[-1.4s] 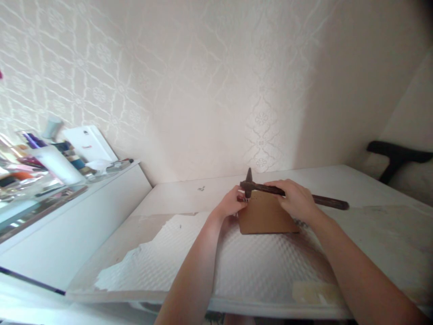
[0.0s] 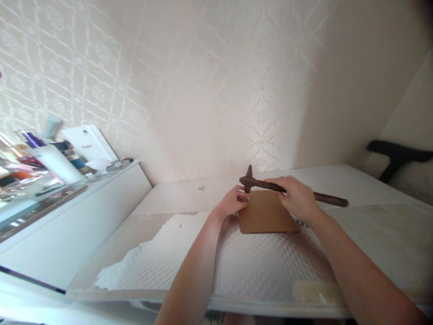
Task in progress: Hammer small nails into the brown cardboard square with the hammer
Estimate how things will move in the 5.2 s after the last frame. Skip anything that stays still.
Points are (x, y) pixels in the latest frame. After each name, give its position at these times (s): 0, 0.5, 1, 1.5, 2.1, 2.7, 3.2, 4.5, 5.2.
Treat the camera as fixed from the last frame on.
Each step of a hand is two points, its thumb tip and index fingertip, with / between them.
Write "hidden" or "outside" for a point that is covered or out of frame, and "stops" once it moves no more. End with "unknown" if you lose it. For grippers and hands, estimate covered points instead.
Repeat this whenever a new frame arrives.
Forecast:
right hand: (280, 192)/(265, 184) (282, 193)/(265, 186) (281, 191)/(265, 184) (281, 192)/(265, 184) (281, 193)/(264, 186) (282, 193)/(266, 185) (281, 193)/(265, 185) (272, 196)/(257, 187) (274, 194)/(258, 187)

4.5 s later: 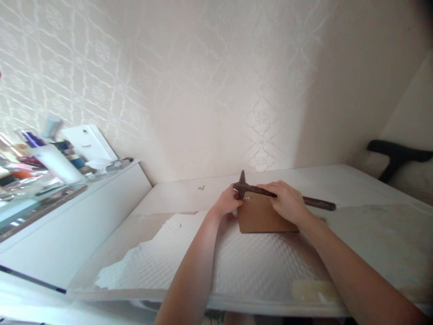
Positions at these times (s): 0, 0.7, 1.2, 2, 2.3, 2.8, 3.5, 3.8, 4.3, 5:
dark hammer with wooden handle: (270, 193) (271, 194) (271, 193) (280, 188) (279, 191) (295, 188) (296, 187) (277, 188) (270, 192) (271, 193)
right hand: (272, 195)/(257, 187) (274, 194)/(258, 186) (273, 194)/(257, 186) (282, 192)/(267, 183) (281, 193)/(265, 185) (292, 189)/(289, 177) (296, 189)/(293, 179) (277, 189)/(266, 179) (272, 193)/(257, 186) (272, 193)/(258, 186)

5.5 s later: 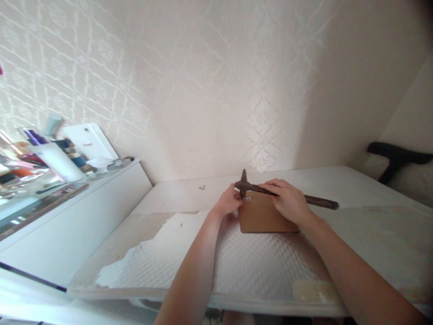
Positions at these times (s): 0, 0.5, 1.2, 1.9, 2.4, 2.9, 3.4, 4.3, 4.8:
dark hammer with wooden handle: (271, 192) (272, 190) (272, 192) (272, 192) (280, 188) (286, 186) (302, 191) (305, 198) (305, 198)
right hand: (274, 194)/(258, 186) (274, 192)/(258, 185) (274, 192)/(259, 186) (274, 191)/(259, 186) (281, 190)/(266, 181) (284, 187)/(274, 177) (302, 193)/(296, 185) (267, 200)/(261, 193) (266, 200)/(261, 193)

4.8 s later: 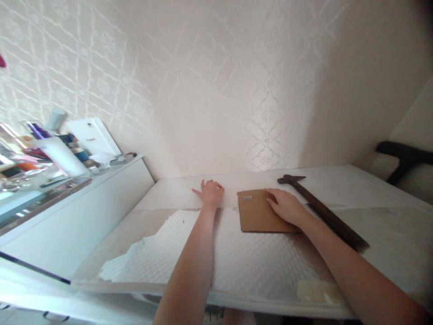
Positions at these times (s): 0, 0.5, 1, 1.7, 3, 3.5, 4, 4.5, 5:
dark hammer with wooden handle: (310, 198) (310, 198) (310, 198) (310, 198) (310, 198) (309, 196) (305, 188) (290, 181) (285, 183)
small metal nail: hidden (241, 183) (253, 192) (254, 197) stops
left hand: (222, 189)/(222, 189) (243, 183)/(244, 183) (254, 193)/(256, 192) (254, 196)/(255, 197) (252, 198)/(255, 198) (252, 198)/(254, 198) (252, 199)/(254, 199) (249, 200)/(253, 198) (250, 200)/(250, 194)
right hand: (269, 199)/(264, 191) (267, 199)/(263, 190) (267, 200)/(264, 188) (266, 200)/(264, 186) (266, 200)/(263, 187) (299, 192)/(303, 183) (302, 188)/(299, 178) (288, 184)/(280, 173) (285, 187)/(275, 179)

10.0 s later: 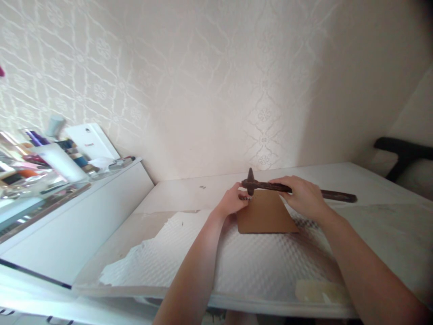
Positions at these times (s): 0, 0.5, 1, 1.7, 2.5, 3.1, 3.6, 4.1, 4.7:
left hand: (246, 204)/(248, 190) (245, 204)/(248, 190) (245, 204)/(249, 190) (245, 203)/(248, 190) (246, 202)/(247, 189) (244, 202)/(246, 189) (244, 202)/(247, 190) (245, 202)/(247, 190) (241, 192)/(244, 187)
right hand: (283, 192)/(270, 184) (283, 192)/(270, 185) (282, 191)/(270, 185) (282, 191)/(271, 184) (283, 193)/(269, 185) (281, 194)/(267, 185) (283, 191)/(273, 184) (283, 191)/(272, 184) (284, 187)/(275, 177)

